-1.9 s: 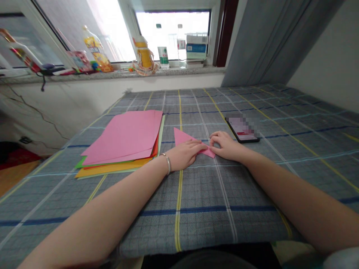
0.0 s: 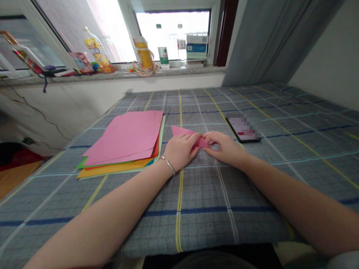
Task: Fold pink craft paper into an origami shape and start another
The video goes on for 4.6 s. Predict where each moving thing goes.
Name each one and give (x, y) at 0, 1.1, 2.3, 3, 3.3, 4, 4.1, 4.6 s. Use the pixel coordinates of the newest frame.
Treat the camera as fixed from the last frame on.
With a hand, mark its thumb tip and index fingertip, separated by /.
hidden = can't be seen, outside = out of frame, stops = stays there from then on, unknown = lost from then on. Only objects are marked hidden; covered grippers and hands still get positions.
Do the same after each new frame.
folded pink origami paper: (191, 136) (208, 134) (212, 140) stops
left hand: (198, 147)/(200, 136) (202, 154)/(208, 144) (198, 157)/(204, 147) (201, 154)/(203, 149) (204, 154)/(202, 151) (202, 157)/(204, 157) (201, 157)/(205, 157) (199, 160)/(204, 160)
right hand: (204, 149)/(205, 149) (205, 157)/(202, 155) (205, 156)/(208, 157) (202, 153)/(205, 153) (201, 153)/(205, 154) (207, 151)/(204, 151) (206, 152)/(204, 151) (205, 155)/(203, 149)

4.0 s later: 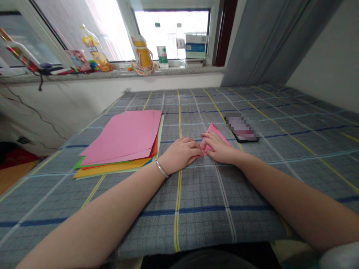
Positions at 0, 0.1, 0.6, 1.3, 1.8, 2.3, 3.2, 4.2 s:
folded pink origami paper: (213, 138) (213, 138) (213, 139) (211, 141) (210, 141) (211, 141) (208, 132) (207, 131)
left hand: (200, 157)/(203, 156) (200, 157)/(204, 157) (198, 159)/(202, 160) (183, 157)/(196, 162) (181, 158)/(192, 163) (198, 152)/(200, 147) (199, 151)/(201, 141) (208, 139)/(209, 123)
right hand: (206, 151)/(202, 150) (205, 152)/(202, 150) (203, 155)/(202, 148) (211, 152)/(204, 145) (213, 151)/(204, 144) (220, 137)/(216, 134) (215, 134)/(213, 128) (206, 132)/(202, 120)

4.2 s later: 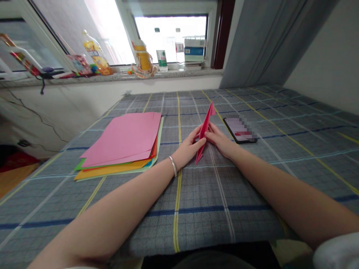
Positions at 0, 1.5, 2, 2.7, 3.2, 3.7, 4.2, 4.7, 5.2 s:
folded pink origami paper: (205, 132) (203, 136) (203, 138) (201, 136) (201, 140) (201, 142) stops
left hand: (207, 140)/(207, 124) (203, 140)/(191, 119) (198, 139)/(191, 119) (193, 130)/(196, 122) (188, 137)/(193, 129) (188, 137)/(191, 131) (185, 141)/(191, 131) (185, 144)/(189, 137) (185, 145)/(186, 142)
right hand: (204, 133)/(201, 121) (201, 137)/(198, 135) (201, 137)/(198, 135) (207, 131)/(204, 129) (210, 136)/(207, 138) (216, 135)/(213, 135) (215, 136)/(215, 137) (216, 142)/(215, 139) (214, 142)/(211, 143)

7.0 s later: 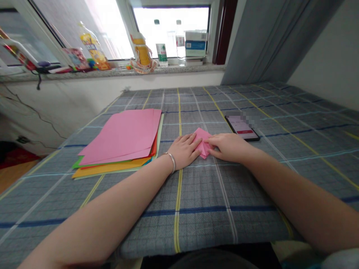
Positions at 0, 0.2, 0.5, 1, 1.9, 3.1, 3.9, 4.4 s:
folded pink origami paper: (203, 142) (202, 142) (202, 143) (204, 144) (203, 143) (201, 143) (200, 126) (201, 125)
left hand: (201, 151)/(201, 139) (200, 152)/(201, 139) (202, 152)/(200, 137) (201, 143)/(203, 134) (202, 140)/(200, 130) (197, 148)/(186, 146) (195, 131)/(194, 133) (205, 142)/(203, 148)
right hand: (209, 151)/(211, 149) (204, 152)/(205, 144) (203, 156)/(203, 136) (203, 154)/(202, 135) (203, 144)/(205, 133) (206, 147)/(217, 147) (206, 131)/(206, 135) (204, 134)/(209, 136)

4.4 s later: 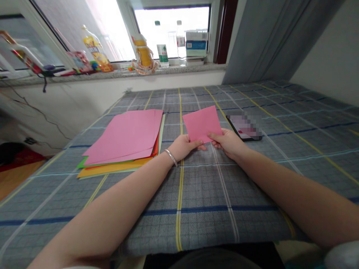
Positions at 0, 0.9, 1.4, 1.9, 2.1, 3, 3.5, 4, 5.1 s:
folded pink origami paper: (202, 125) (203, 121) (202, 121) (204, 122) (202, 122) (194, 117) (195, 117) (200, 118) (203, 120)
left hand: (206, 142)/(204, 148) (201, 132)/(203, 139) (186, 123)/(186, 135) (191, 125)/(190, 132) (200, 137)/(198, 142) (204, 134)/(201, 138) (206, 136)/(204, 141) (200, 131)/(194, 137) (190, 129)/(185, 120)
right hand: (205, 134)/(210, 136) (199, 142)/(201, 142) (203, 142)/(205, 142) (212, 137)/(211, 134) (215, 131)/(214, 129) (201, 141)/(206, 142) (200, 137)/(207, 137) (202, 137)/(208, 137) (209, 138)/(215, 136)

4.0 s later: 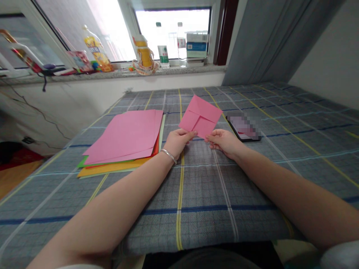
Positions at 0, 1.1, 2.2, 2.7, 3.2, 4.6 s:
folded pink origami paper: (200, 118) (204, 121) (206, 148) (205, 147) stops
left hand: (200, 131)/(194, 137) (191, 129)/(185, 120) (196, 153)/(207, 146) (201, 156)/(203, 142) (203, 159)/(202, 141) (198, 156)/(198, 154)
right hand: (203, 137)/(208, 138) (209, 138)/(215, 136) (213, 143)/(213, 140) (209, 150)/(210, 141) (209, 155)/(206, 141) (212, 153)/(208, 155)

